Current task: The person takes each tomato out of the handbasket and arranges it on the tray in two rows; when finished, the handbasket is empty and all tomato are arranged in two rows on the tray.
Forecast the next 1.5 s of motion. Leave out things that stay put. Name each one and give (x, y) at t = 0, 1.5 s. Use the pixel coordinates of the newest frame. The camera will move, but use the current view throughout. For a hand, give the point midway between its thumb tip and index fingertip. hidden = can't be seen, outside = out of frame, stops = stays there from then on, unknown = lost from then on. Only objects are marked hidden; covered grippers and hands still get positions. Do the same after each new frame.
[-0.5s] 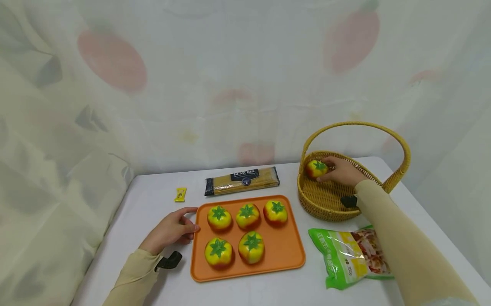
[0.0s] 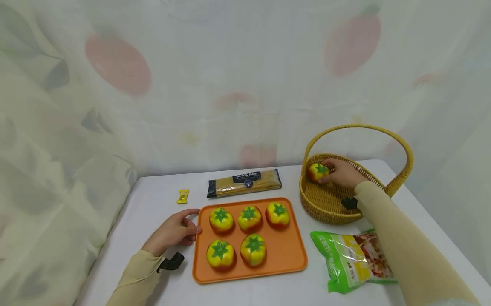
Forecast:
yellow-red tomato: (318, 173) (296, 227)
right hand: (315, 173) (292, 229)

